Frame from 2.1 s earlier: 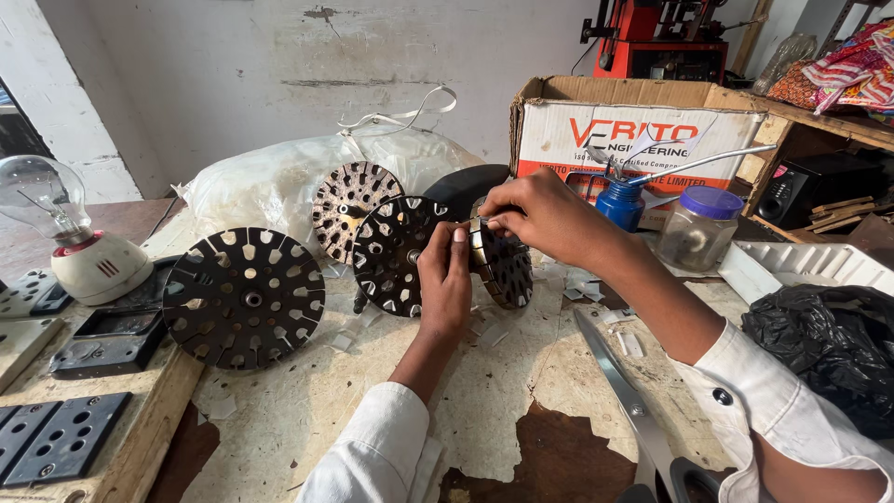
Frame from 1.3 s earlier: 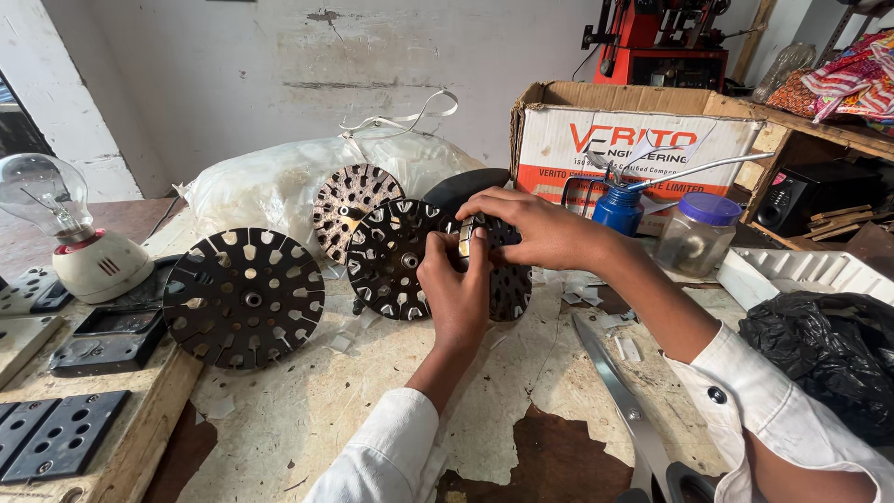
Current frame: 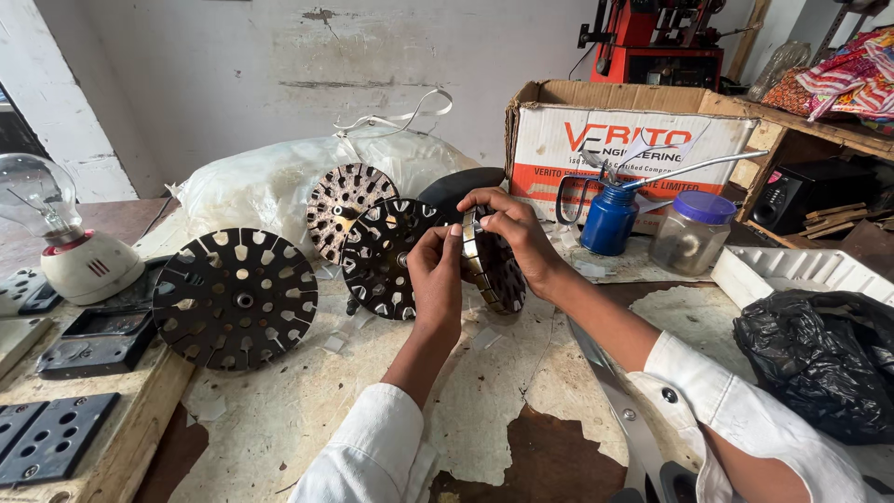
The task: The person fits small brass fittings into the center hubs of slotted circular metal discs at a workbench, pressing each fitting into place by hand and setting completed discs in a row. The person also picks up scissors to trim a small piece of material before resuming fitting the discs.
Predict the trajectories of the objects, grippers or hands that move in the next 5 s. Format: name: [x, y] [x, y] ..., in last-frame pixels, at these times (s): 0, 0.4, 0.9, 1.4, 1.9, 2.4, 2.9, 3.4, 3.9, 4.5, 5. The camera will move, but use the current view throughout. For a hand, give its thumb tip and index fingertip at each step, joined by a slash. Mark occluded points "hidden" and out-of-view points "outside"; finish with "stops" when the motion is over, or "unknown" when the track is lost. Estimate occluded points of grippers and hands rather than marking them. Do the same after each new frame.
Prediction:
black slotted metal disc with shiny rim: [496, 263] [492, 261] [492, 263] [491, 262] [496, 263] [494, 263] [502, 253] [501, 251] [496, 249] [495, 251] [507, 243]
left hand: [456, 226]/[466, 238] [456, 225]/[465, 240] [457, 227]/[461, 244] [440, 231]/[461, 240] [484, 234]/[468, 236] [482, 235]/[465, 228] [456, 227]/[456, 216] [468, 239]/[454, 216] [470, 235]/[454, 210] [458, 229]/[454, 209] [457, 227]/[462, 221]
right hand: [488, 224]/[464, 216] [482, 222]/[466, 217] [483, 225]/[465, 218] [491, 226]/[465, 215] [494, 234]/[465, 211] [492, 234]/[463, 211] [576, 194]/[561, 177] [550, 230]/[535, 212] [544, 235]/[535, 227] [535, 236]/[535, 230] [531, 174]/[523, 170]

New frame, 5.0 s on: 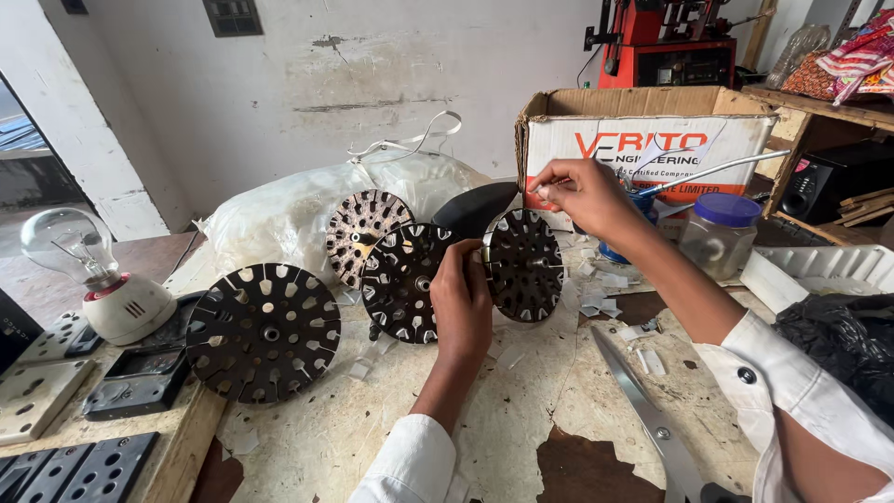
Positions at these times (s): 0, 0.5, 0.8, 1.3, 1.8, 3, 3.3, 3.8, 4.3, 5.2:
black slotted metal disc with shiny rim: [524, 265] [522, 276] [524, 282] [524, 284] [523, 293] [519, 287] [512, 294] [518, 291] [512, 285] [516, 282]
small white insulation piece: [542, 191] [497, 239] [494, 249] [493, 253] [492, 251] [483, 245] [478, 250] [488, 255] hidden hidden
left hand: [473, 253]/[478, 246] [468, 245]/[476, 246] [489, 251]/[485, 247] [480, 247]/[482, 251] [479, 248]/[484, 249] [475, 254]/[478, 248] [473, 260]/[474, 253] [478, 260]/[478, 252] [498, 257]/[474, 259] [491, 254]/[481, 255]
right hand: [543, 193]/[536, 189] [504, 249]/[497, 228] [502, 258]/[492, 233] [500, 272]/[487, 244] [495, 262]/[491, 247] [495, 253]/[493, 243] [490, 259]/[488, 246] [493, 266]/[491, 246] [506, 286]/[468, 234] [506, 296]/[472, 234]

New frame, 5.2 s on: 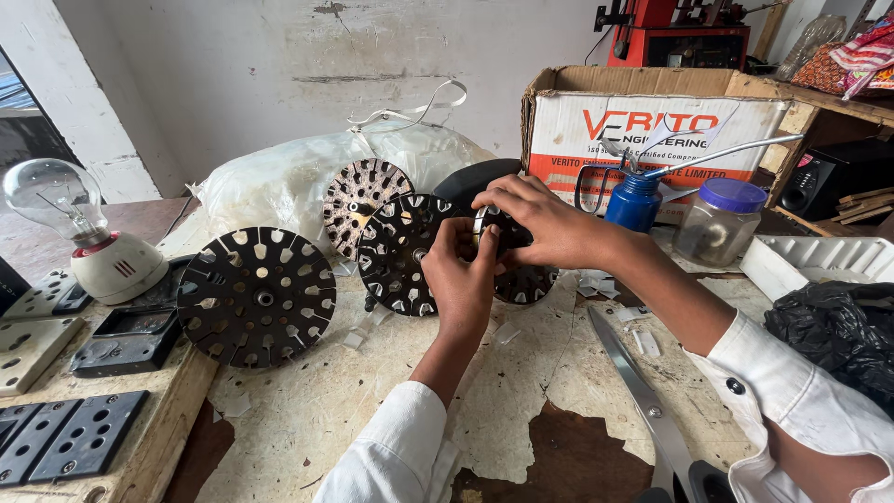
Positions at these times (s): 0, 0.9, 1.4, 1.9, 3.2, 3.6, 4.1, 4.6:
left hand: [493, 225]/[482, 226] [466, 225]/[484, 222] [490, 232]/[484, 221] [489, 234]/[484, 224] [478, 222]/[486, 223] stops
right hand: [506, 269]/[475, 205] [501, 271]/[478, 201] [504, 269]/[475, 200] [507, 269]/[473, 198] [561, 230]/[581, 204] [579, 234]/[563, 217] [568, 236]/[555, 220] [555, 201]/[555, 198]

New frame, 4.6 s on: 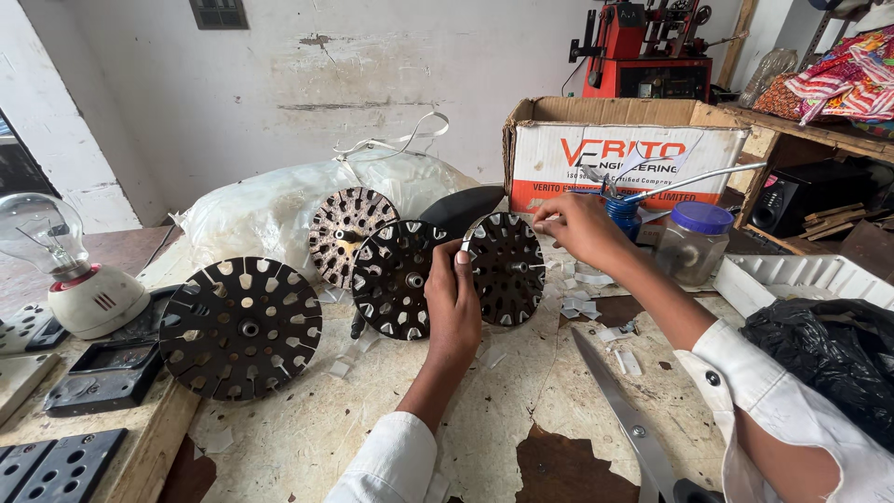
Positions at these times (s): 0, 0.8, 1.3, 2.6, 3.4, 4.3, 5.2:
black slotted metal disc with white inserts: [405, 279] [405, 279] [405, 279] [405, 279] [405, 279] [428, 272] [397, 284]
small white insulation piece: [539, 224] [483, 247] [479, 253] [491, 244] [492, 248] [500, 237] hidden
left hand: [459, 248]/[465, 246] [467, 250]/[471, 247] [468, 251]/[467, 254] [493, 269]/[483, 235] [495, 271]/[483, 238] [500, 268]/[487, 235] [492, 260]/[492, 269]
right hand: [535, 227]/[535, 224] [487, 241]/[476, 235] [491, 269]/[467, 247] [502, 244]/[502, 237] [502, 243]/[499, 239] [511, 254]/[493, 213] [499, 274]/[464, 224]

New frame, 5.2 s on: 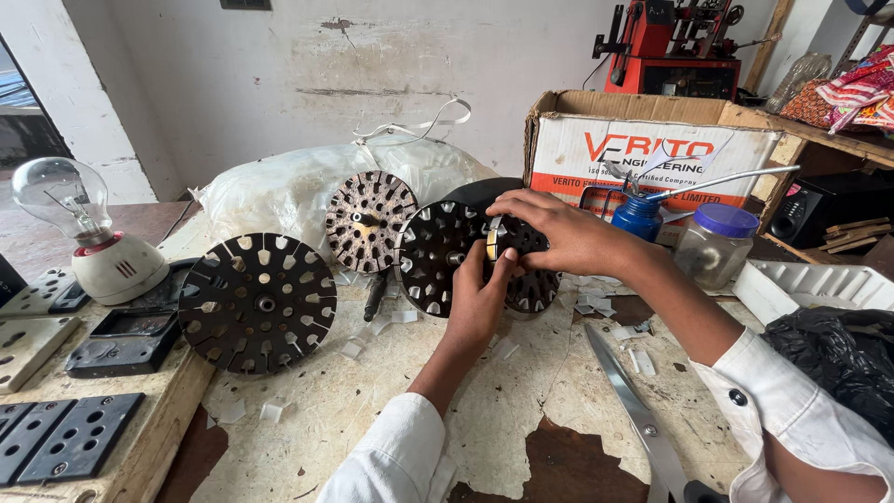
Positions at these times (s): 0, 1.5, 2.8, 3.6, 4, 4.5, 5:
left hand: [513, 249]/[512, 258] [500, 255]/[484, 223] [491, 248]/[491, 238] [501, 247]/[498, 236] [528, 244]/[494, 254] [513, 246]/[499, 256] [511, 247]/[506, 254]
right hand: [520, 263]/[487, 210] [510, 230]/[510, 226] [519, 261]/[517, 251] [512, 243]/[509, 224] [527, 249]/[506, 210] [520, 272]/[497, 214] [517, 273]/[499, 212]

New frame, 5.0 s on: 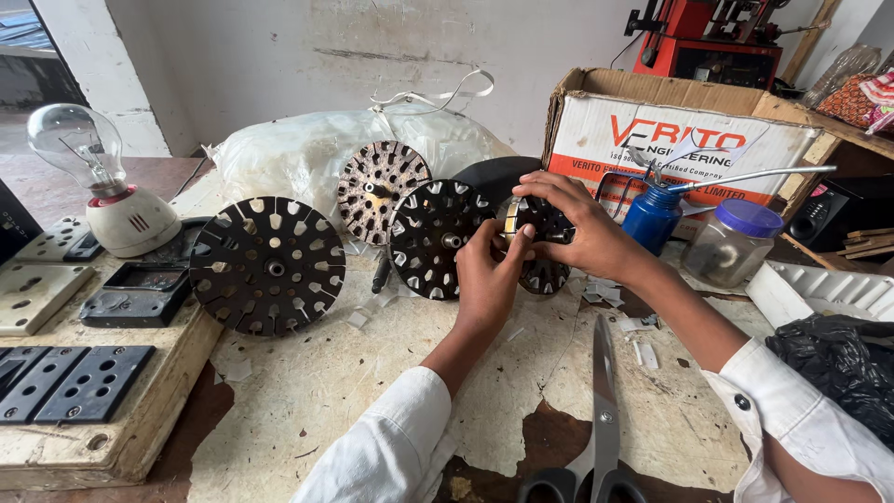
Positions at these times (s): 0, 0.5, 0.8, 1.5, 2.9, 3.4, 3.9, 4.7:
black slotted metal disc with shiny rim: [538, 245] [553, 232] [550, 236] [544, 238] [546, 240] [541, 231] [536, 224] [532, 229]
left hand: [526, 230]/[519, 237] [516, 224]/[535, 231] [514, 225]/[532, 235] [514, 230]/[531, 234] [534, 229]/[535, 233] [531, 228]/[522, 223] [516, 211]/[504, 201] [500, 218]/[493, 205]
right hand: [529, 257]/[517, 193] [544, 225]/[528, 188] [541, 224]/[529, 191] [538, 229]/[528, 192] [550, 231]/[546, 180] [546, 226]/[543, 174] [542, 219]/[550, 167] [607, 233]/[578, 212]

